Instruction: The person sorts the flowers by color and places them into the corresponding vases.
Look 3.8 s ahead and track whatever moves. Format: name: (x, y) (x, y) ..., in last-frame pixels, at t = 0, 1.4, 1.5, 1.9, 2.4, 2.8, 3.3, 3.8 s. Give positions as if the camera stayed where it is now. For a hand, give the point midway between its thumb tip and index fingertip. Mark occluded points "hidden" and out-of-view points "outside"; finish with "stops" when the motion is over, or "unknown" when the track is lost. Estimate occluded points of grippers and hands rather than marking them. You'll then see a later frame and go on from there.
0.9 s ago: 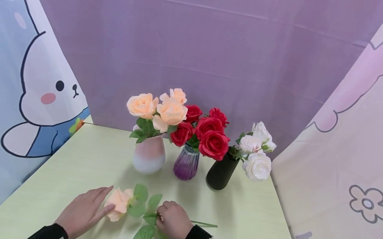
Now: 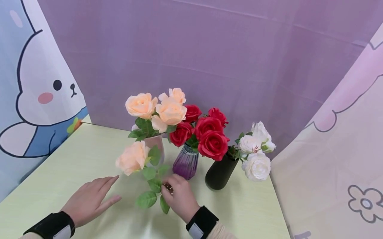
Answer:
peach rose with leafy stem: (135, 159) (211, 114) (217, 110) (260, 100) (219, 111) (205, 119) (183, 115) (168, 114)
left hand: (117, 185) (129, 165) (130, 164) (131, 164) (130, 166) (130, 168) (131, 171) (130, 173)
right hand: (162, 182) (178, 141) (180, 138) (195, 126) (177, 129) (169, 131) (161, 131) (155, 133)

